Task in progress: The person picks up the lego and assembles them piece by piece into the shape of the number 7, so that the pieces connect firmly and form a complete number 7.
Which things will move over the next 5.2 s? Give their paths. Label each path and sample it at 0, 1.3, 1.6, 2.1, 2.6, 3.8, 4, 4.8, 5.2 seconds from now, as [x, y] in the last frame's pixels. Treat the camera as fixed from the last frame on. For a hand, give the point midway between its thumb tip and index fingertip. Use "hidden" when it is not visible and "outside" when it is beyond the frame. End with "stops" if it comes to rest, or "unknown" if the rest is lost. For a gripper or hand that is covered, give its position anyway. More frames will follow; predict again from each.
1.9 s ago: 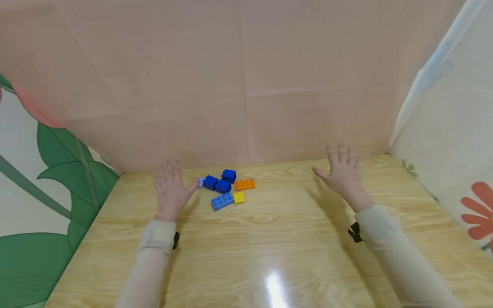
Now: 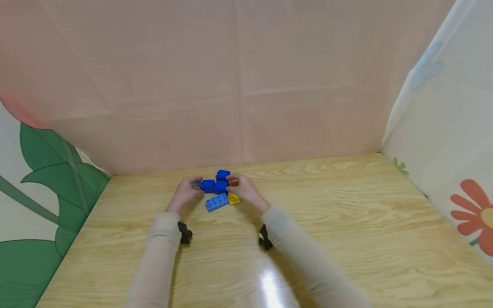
dark blue square brick: [221, 187] [245, 183] [254, 187] [261, 195] [258, 197] stops
dark blue square brick: [208, 186] [207, 183] [211, 181] [225, 181] [234, 182] [255, 184] [257, 184] stops
left hand: [211, 185] [212, 177] [217, 176] [232, 175] [243, 178] [262, 182] stops
right hand: [235, 184] [257, 185] [265, 188] [271, 196] [264, 197] [267, 183] stops

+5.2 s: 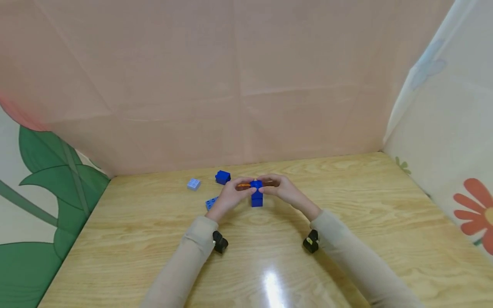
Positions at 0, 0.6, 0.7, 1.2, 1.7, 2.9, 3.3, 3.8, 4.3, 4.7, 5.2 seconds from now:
left hand: [264, 184] [264, 185] [265, 185] [264, 186] [263, 188] [265, 187] [260, 183] [229, 175] [226, 176] [231, 178] [236, 181]

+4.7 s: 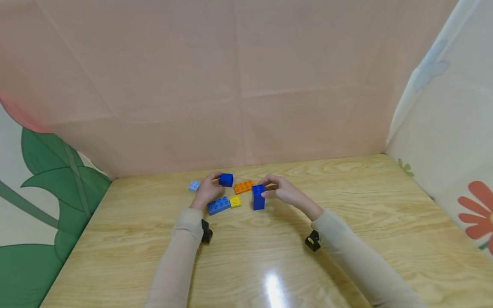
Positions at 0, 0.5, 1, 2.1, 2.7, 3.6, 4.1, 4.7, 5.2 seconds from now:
dark blue square brick: [226, 180] [231, 183] [230, 181] [243, 175] [256, 177] [258, 181] stops
left hand: [232, 180] [237, 183] [236, 180] [254, 171] [266, 173] [267, 177] stops
right hand: [269, 190] [269, 190] [269, 189] [270, 185] [267, 174] [269, 179] stops

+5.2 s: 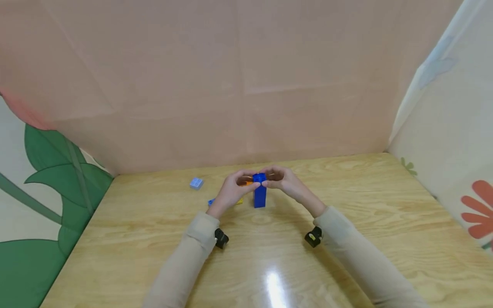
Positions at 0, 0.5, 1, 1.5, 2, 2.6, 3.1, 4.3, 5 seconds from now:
orange flat rectangular brick: [250, 183] [250, 183] [250, 183] [250, 183] [250, 183] [250, 184] [248, 184] [249, 171] [258, 174]
left hand: [268, 178] [267, 180] [267, 180] [255, 172] [253, 182] [254, 185] [256, 187] [253, 176] [261, 177]
right hand: [270, 178] [270, 178] [269, 179] [268, 182] [269, 181] [278, 182] [278, 181] [277, 182] [278, 172]

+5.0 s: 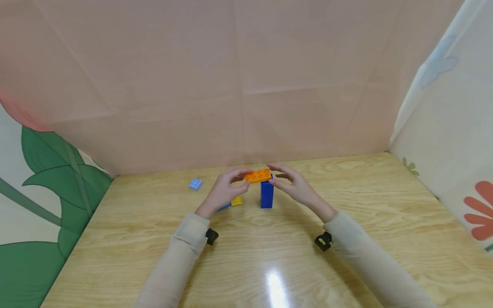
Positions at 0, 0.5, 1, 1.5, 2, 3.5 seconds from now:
left hand: [261, 178] [266, 180] [268, 181] [269, 182] [267, 183] [246, 193]
right hand: [278, 172] [277, 174] [276, 181] [277, 183] [276, 180] [272, 175]

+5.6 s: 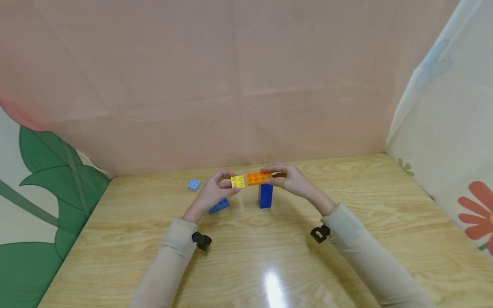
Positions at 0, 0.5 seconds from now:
right hand: [273, 176] [262, 176]

